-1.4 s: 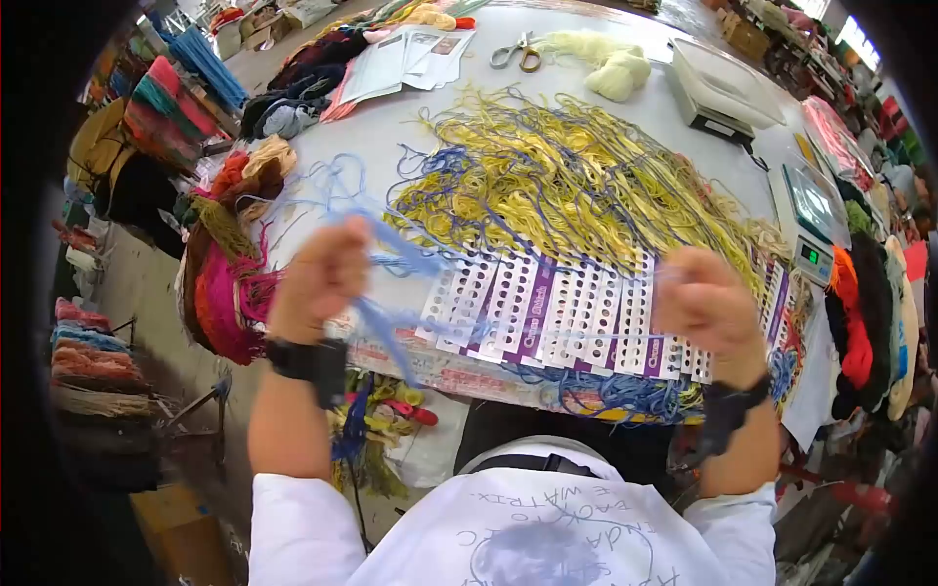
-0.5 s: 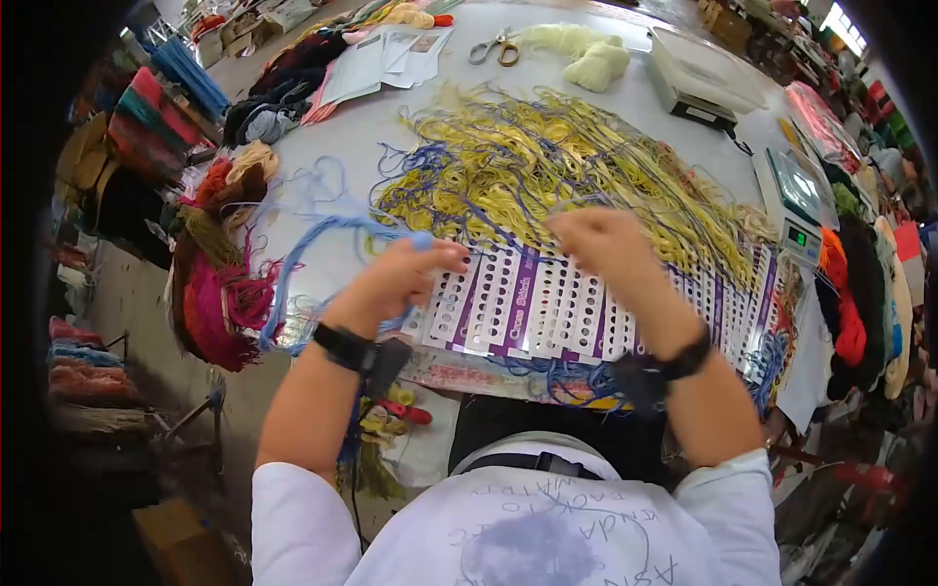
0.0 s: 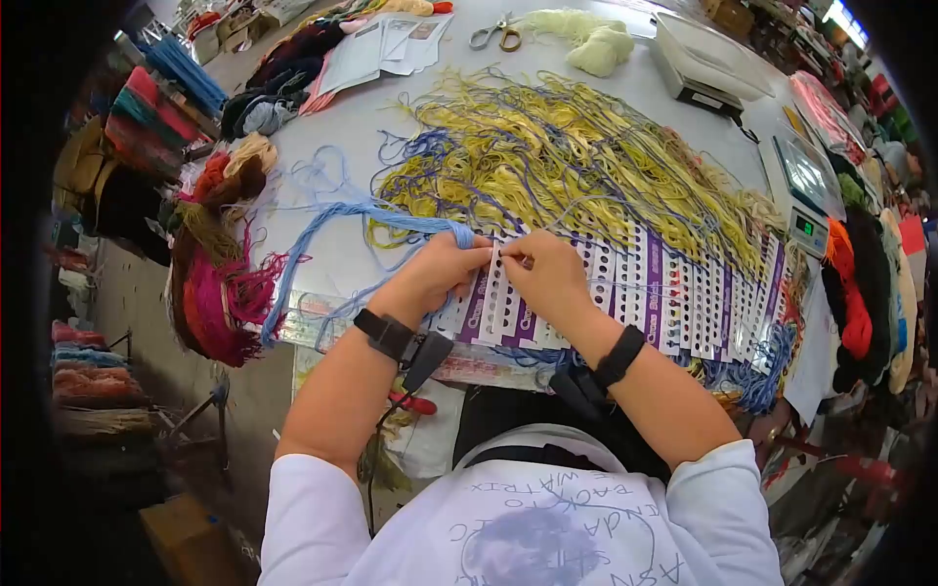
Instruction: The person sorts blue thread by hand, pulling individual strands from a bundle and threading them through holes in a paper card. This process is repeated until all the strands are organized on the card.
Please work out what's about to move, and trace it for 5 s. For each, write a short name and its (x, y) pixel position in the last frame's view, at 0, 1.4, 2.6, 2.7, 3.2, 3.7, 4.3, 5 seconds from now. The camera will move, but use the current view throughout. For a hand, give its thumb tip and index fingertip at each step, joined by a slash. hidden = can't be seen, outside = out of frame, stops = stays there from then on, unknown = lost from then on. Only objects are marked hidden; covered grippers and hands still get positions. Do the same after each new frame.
light blue thread bundle: (366, 214) (304, 213) (464, 231) (466, 231) (416, 227) (271, 267) (408, 202) (408, 199)
light blue thread strand: (500, 253) (426, 215) hidden hidden hidden hidden hidden hidden
light blue thread strand: hidden hidden hidden hidden (540, 243) (530, 243) (523, 243) (514, 231)
left hand: (490, 252)/(494, 255) (302, 109)/(288, 94) (480, 205)/(527, 208) (483, 207)/(527, 208) (373, 183)/(361, 218) (201, 175)/(193, 193) (517, 249)/(520, 255) (473, 215)/(482, 218)
right hand: (510, 258)/(510, 253) (532, 257)/(531, 247) (495, 242)/(489, 240) (495, 239)/(489, 240) (603, 256)/(604, 265) (896, 307)/(893, 287) (528, 247)/(532, 249) (548, 255)/(551, 256)

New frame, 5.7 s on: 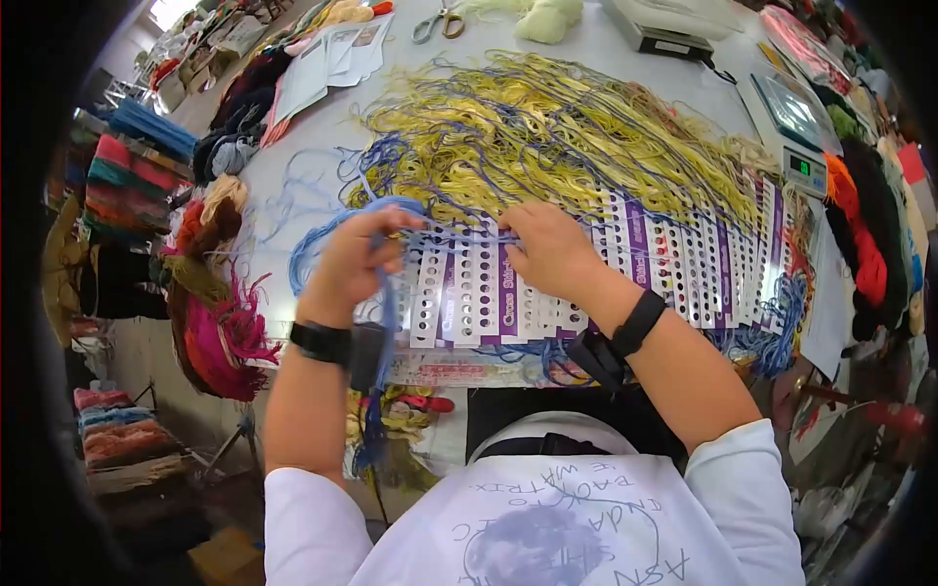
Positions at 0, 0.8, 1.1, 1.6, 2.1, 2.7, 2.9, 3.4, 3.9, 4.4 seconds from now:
light blue thread bundle: (366, 212) (438, 230) (448, 237) (384, 229) (304, 273) (395, 233) (388, 236) (390, 232) (367, 234) (461, 230)
light blue thread strand: hidden hidden hidden (561, 214) (544, 229) (531, 241) (529, 242) (536, 228) (476, 227) hidden
left hand: (393, 212)/(401, 218) (451, 200)/(503, 191) (469, 215)/(521, 201) (331, 209)/(335, 223) (237, 196)/(247, 192) (525, 245)/(532, 249) (525, 244)/(528, 250) (500, 225)/(515, 224) (339, 181)/(343, 181) (464, 191)/(503, 184)
right hand: (514, 245)/(512, 227) (468, 238)/(466, 242) (484, 245)/(476, 250) (703, 223)/(701, 234) (883, 236)/(876, 227) (539, 249)/(542, 246) (544, 255)/(544, 251) (558, 243)/(561, 239) (563, 250)/(559, 238) (521, 239)/(516, 235)

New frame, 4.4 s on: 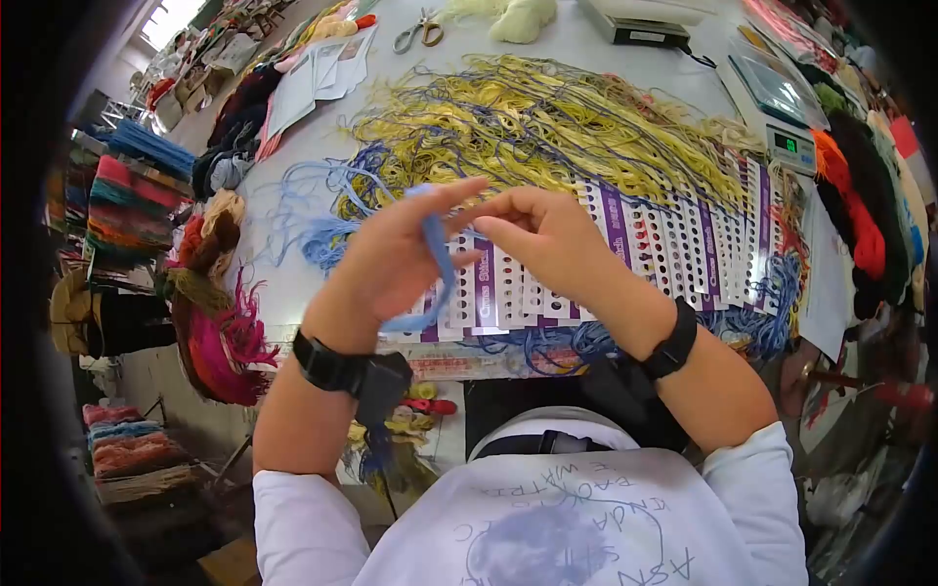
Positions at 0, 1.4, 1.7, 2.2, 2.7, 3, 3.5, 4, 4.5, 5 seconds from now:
light blue thread bundle: (428, 223) (426, 229) (421, 219) (345, 199) (355, 204) (375, 207) (377, 208) (379, 207) (377, 207) (427, 213)
light blue thread strand: hidden (466, 226) (476, 218) (697, 192) (535, 199) (518, 227) (523, 233) (512, 219) (470, 211) hidden
left hand: (427, 185)/(467, 177) (441, 193)/(491, 202) (439, 192)/(483, 206) (202, 224)/(201, 237) (453, 214)/(472, 215) (512, 235)/(517, 237) (515, 231)/(510, 236) (482, 212)/(504, 209) (363, 169)/(368, 171) (425, 169)/(463, 165)
right hand: (485, 227)/(482, 224) (480, 242)/(476, 251) (517, 231)/(507, 236) (888, 250)/(890, 255) (601, 190)/(597, 190) (528, 232)/(533, 231) (545, 242)/(539, 237) (545, 223)/(550, 221) (556, 239)/(550, 226) (511, 223)/(512, 217)

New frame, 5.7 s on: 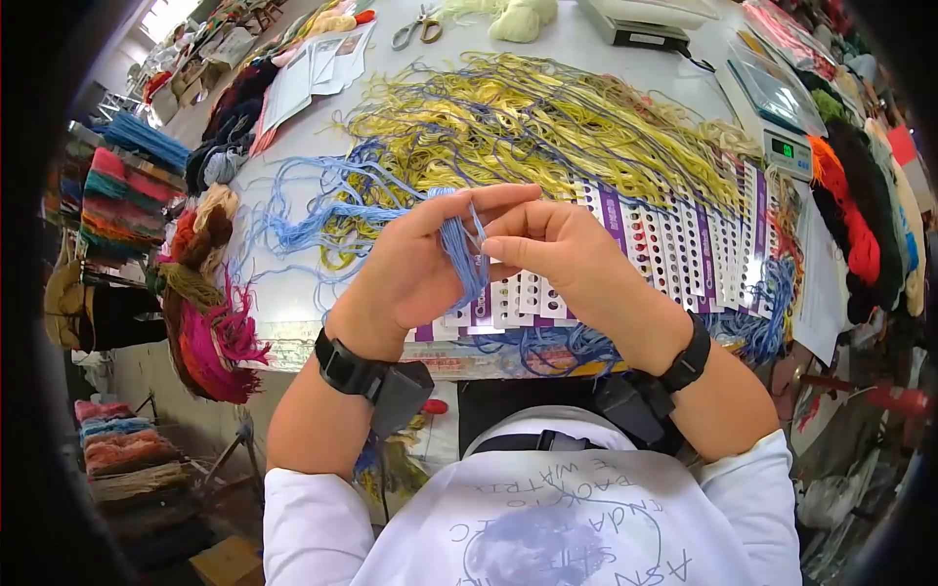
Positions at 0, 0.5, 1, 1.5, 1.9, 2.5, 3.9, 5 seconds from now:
light blue thread bundle: (447, 227) (440, 229) (355, 211) (356, 180) (394, 185) (382, 177) (447, 196) (405, 220)
light blue thread strand: (479, 230) (484, 225) (648, 194) (560, 177) (536, 217) (530, 208) hidden hidden
left hand: (470, 192)/(531, 195) (451, 185)/(505, 190) (232, 190)/(234, 189) (443, 185)/(463, 183) (524, 222)/(530, 220) (480, 186)/(486, 190) (502, 196)/(557, 184) (449, 212)/(492, 242)
right hand: (492, 243)/(487, 246) (505, 244)/(501, 244) (835, 223)/(843, 244) (666, 179)/(659, 181) (547, 223)/(548, 223) (574, 233)/(577, 234) (516, 228)/(513, 232) (603, 269)/(588, 281)

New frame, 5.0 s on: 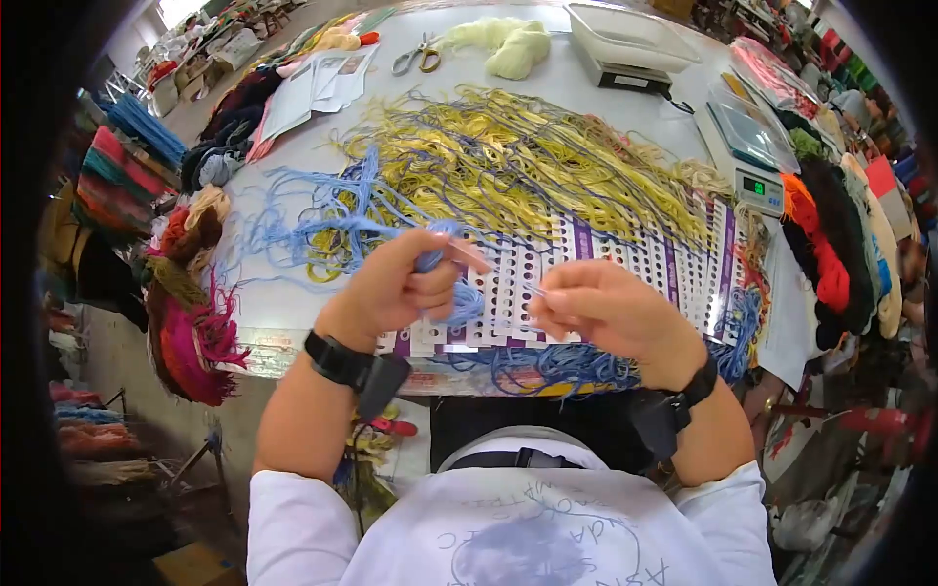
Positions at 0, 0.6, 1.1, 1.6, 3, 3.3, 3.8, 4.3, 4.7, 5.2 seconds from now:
light blue thread bundle: (396, 237) (367, 269) (401, 244) (397, 246) (400, 252) (422, 248) (425, 240) (423, 245) (403, 236) (395, 229)
light blue thread strand: (516, 281) (525, 261) (529, 250) (535, 249) (468, 220) (493, 200) (477, 183) (459, 191) (470, 169) hidden
left hand: (436, 234)/(472, 263) (270, 146)/(277, 141) (523, 252)/(521, 256) (513, 241)/(510, 243) (372, 158)/(370, 167) (416, 123)/(434, 136) (431, 102)/(438, 98) (413, 124)/(409, 106) (400, 99)/(438, 78) (393, 102)/(390, 109)
right hand: (569, 289)/(556, 300) (855, 253)/(847, 238) (538, 256)/(540, 257) (556, 265)/(555, 250) (552, 269)/(553, 251) (553, 275)/(555, 250) (560, 285)/(566, 243) (545, 301)/(535, 272) (550, 303)/(531, 275) (549, 302)/(530, 277)

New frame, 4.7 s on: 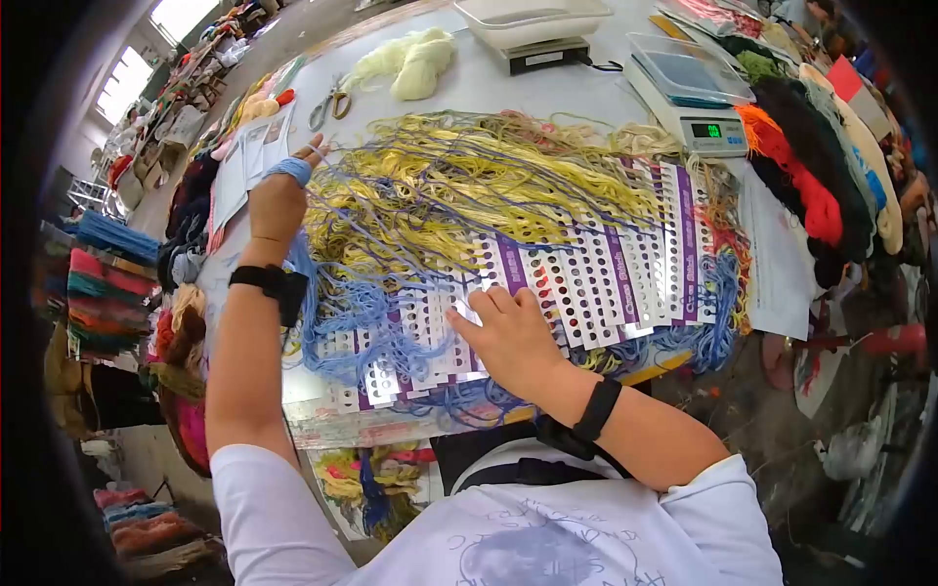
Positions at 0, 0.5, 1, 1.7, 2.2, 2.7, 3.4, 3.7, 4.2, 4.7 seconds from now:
light blue thread bundle: (337, 305) (332, 298) (349, 325) (339, 347) (327, 310) (324, 300) (356, 310) (326, 313) (352, 310) (340, 313)
light blue thread strand: hidden hidden hidden hidden (598, 275) (501, 259) (478, 292) (460, 291) (481, 276) (385, 263)
left hand: (294, 177)/(320, 144) (289, 182)/(292, 188) (406, 290)/(464, 266) (405, 333)/(450, 299) (196, 315)/(195, 328) (413, 290)/(429, 290) (469, 290)/(467, 297) (391, 268)/(395, 277) (463, 278)/(455, 277) (256, 214)/(264, 208)
right hand: (486, 335)/(459, 313) (486, 333)/(461, 315) (427, 324)/(430, 323) (430, 340)/(427, 344) (836, 223)/(846, 245) (584, 223)/(580, 223) (495, 304)/(487, 297) (516, 285)/(515, 282) (497, 281)/(498, 274) (503, 277)/(502, 273)

